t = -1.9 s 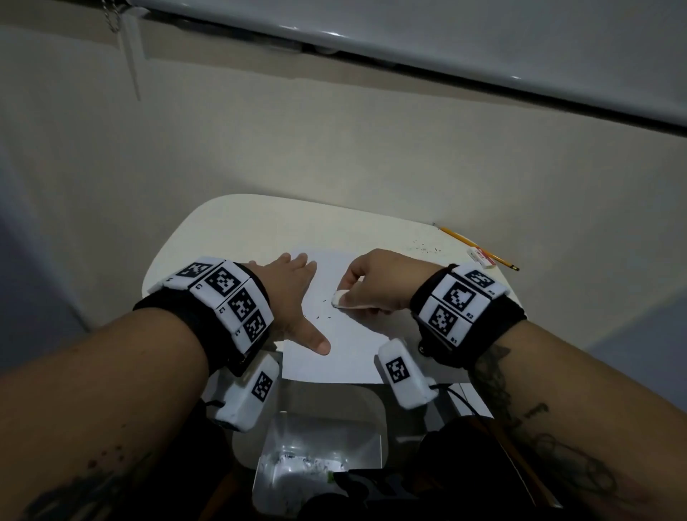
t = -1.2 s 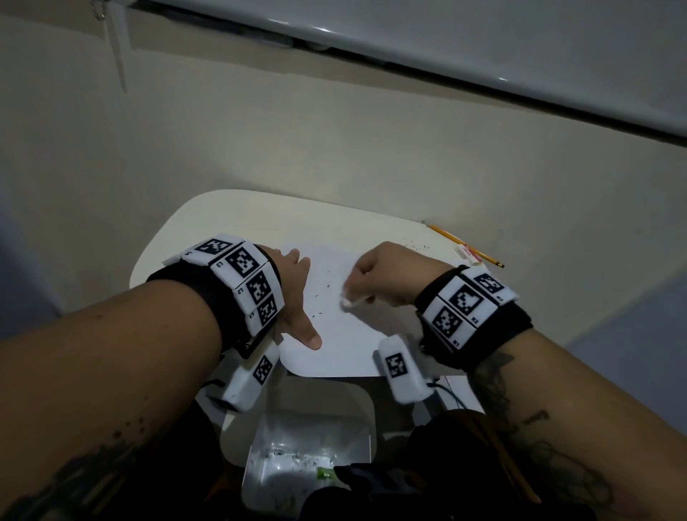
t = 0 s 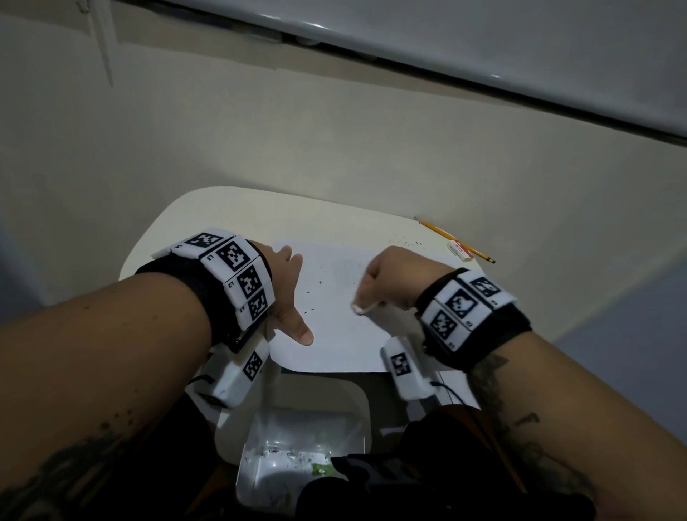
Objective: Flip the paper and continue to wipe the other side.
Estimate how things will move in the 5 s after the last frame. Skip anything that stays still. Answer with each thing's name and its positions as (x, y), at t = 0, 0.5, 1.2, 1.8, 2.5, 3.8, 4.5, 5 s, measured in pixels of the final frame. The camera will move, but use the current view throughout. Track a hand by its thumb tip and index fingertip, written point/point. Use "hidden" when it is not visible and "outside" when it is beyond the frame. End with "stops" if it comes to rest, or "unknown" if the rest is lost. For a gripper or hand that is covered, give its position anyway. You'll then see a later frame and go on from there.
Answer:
small white eraser: (359, 308) (381, 309) (331, 301) (353, 302) (395, 290) (411, 309) (369, 306) (357, 301)
left hand: (309, 342)/(286, 273) (309, 343)/(284, 278) (310, 346)/(284, 277) (309, 342)/(286, 275) (307, 343)/(288, 272) (307, 341)/(288, 267) (308, 341)/(287, 272) (309, 341)/(294, 257)
right hand: (357, 308)/(366, 303) (378, 307)/(386, 305) (333, 296)/(340, 295) (351, 302)/(361, 296) (386, 289)/(399, 286) (407, 308)/(414, 304) (367, 300)/(377, 300) (357, 296)/(367, 297)

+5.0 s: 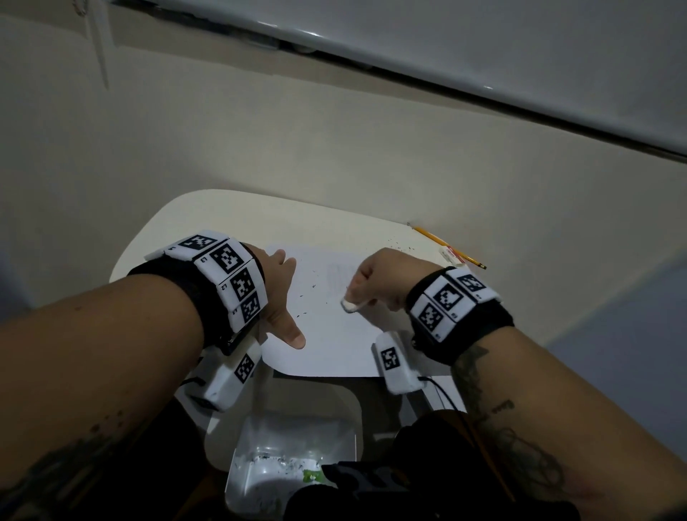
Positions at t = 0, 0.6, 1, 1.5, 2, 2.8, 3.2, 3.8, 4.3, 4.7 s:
small white eraser: (350, 305) (368, 295) (349, 297) (361, 293) (369, 291) (324, 287) (318, 282) (339, 283) (351, 281) (333, 280)
left hand: (301, 344)/(287, 260) (304, 352)/(278, 277) (299, 343)/(280, 268) (301, 342)/(283, 265) (299, 342)/(283, 263) (306, 347)/(281, 278) (309, 348)/(285, 272) (302, 344)/(283, 271) (304, 343)/(287, 260) (304, 344)/(285, 263)
right hand: (350, 300)/(360, 301) (361, 298)/(373, 291) (350, 299)/(363, 291) (355, 295)/(371, 289) (362, 293)/(377, 287) (327, 282)/(342, 279) (322, 275)/(336, 276) (333, 285)/(353, 277) (349, 280)/(368, 275) (326, 276)/(348, 272)

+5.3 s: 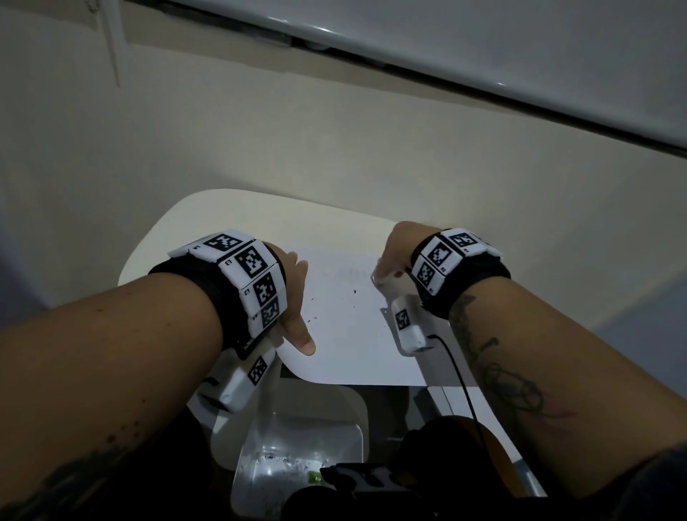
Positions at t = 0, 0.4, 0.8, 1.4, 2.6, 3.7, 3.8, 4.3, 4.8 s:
small white eraser: (376, 278) (376, 278) (363, 277) (357, 268) (355, 268) (382, 262) (393, 261) (385, 278) (384, 281)
left hand: (311, 348)/(294, 268) (309, 343)/(298, 259) (311, 347)/(298, 258) (311, 348)/(294, 268) (308, 347)/(303, 254) (302, 343)/(299, 253) (298, 344)/(292, 255) (360, 326)/(345, 258) (366, 331)/(339, 287)
right hand: (363, 274)/(387, 270) (362, 264)/(379, 263) (346, 274)/(378, 269) (353, 259)/(373, 256) (341, 262)/(370, 263) (378, 256)/(395, 265) (396, 257)/(407, 264) (388, 274)/(390, 281) (391, 284)/(397, 286)

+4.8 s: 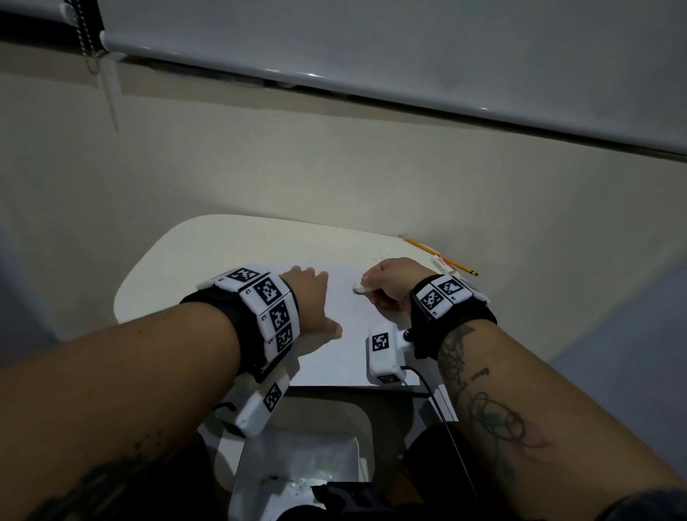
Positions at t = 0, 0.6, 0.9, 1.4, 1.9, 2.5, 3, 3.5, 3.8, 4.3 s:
small white eraser: (361, 288) (364, 301) (339, 307) (359, 311) (375, 315) (366, 299) (344, 290) (333, 293) (360, 283) (334, 283)
left hand: (343, 334)/(318, 296) (348, 356)/(324, 278) stops
right hand: (368, 291)/(372, 291) (356, 300)/(374, 297) (339, 307)/(353, 301) (355, 309)/(372, 306) (370, 314)/(382, 309) (366, 294)/(380, 293) (346, 287)/(358, 285) (339, 290)/(355, 288) (352, 285)/(373, 280) (338, 280)/(356, 277)

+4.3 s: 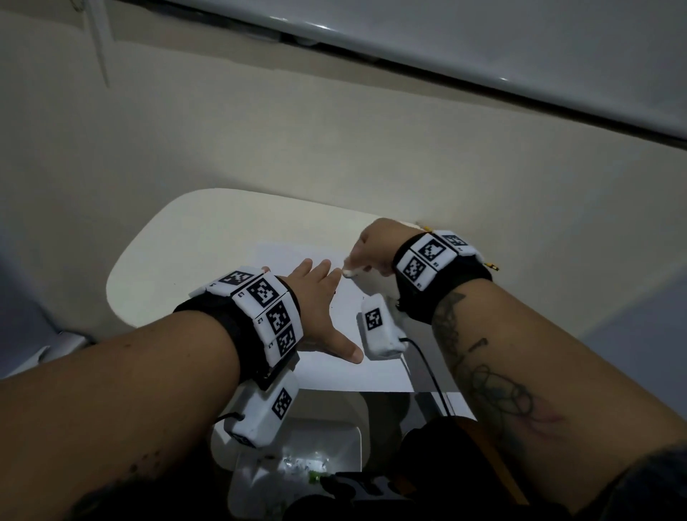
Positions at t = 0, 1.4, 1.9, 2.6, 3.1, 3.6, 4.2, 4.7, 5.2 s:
white sheet of paper: (347, 319) (347, 319) (347, 319) (347, 319) (347, 319) (347, 319) (347, 319) (363, 320) (363, 321)
small white eraser: (348, 272) (382, 278) (392, 274) (357, 272) (397, 276) (386, 245) (376, 258) (471, 273) (482, 282)
left hand: (362, 357)/(337, 267) (362, 356)/(337, 268) (362, 356)/(337, 268) (362, 358)/(338, 267) (362, 351)/(339, 265) (385, 255)/(386, 256) (371, 241)/(369, 251) (330, 317)/(315, 271) (323, 319)/(310, 270)
right hand: (353, 269)/(371, 267) (370, 276)/(399, 276) (375, 267)/(397, 264) (348, 272)/(376, 273) (394, 281)/(397, 276) (392, 258)/(385, 253) (376, 265)/(375, 254) (458, 285)/(463, 287) (468, 291)/(473, 288)

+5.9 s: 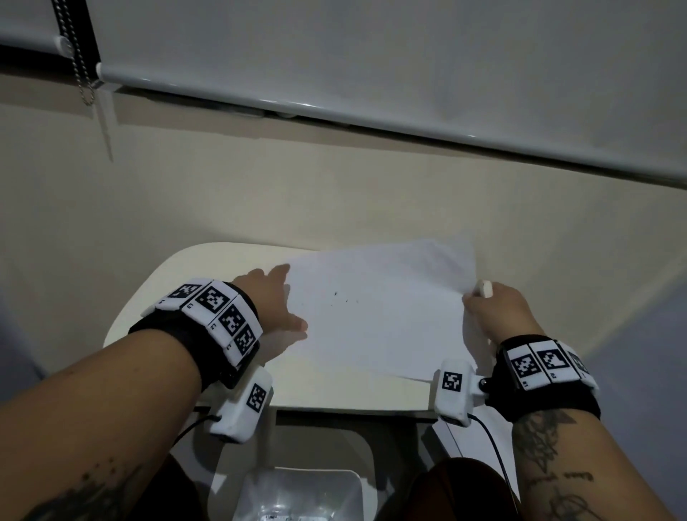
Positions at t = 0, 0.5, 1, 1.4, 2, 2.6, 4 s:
white sheet of paper: (376, 308) (395, 249) (393, 234) (390, 250) (377, 243) (371, 277) (340, 335)
small white eraser: (485, 289) (535, 259) (525, 267) (505, 271) (491, 270) (509, 264) (362, 334)
left hand: (307, 323)/(282, 262) (292, 241)/(242, 198) (295, 211)/(294, 224) (287, 233)/(286, 255) (275, 244)/(270, 264) (282, 261)/(288, 252) (278, 327)/(262, 302)
right hand: (469, 295)/(467, 300) (506, 251)/(500, 249) (493, 260)/(489, 261) (484, 266)/(479, 271) (476, 267)/(472, 272) (476, 265)/(470, 265) (360, 331)/(369, 332)

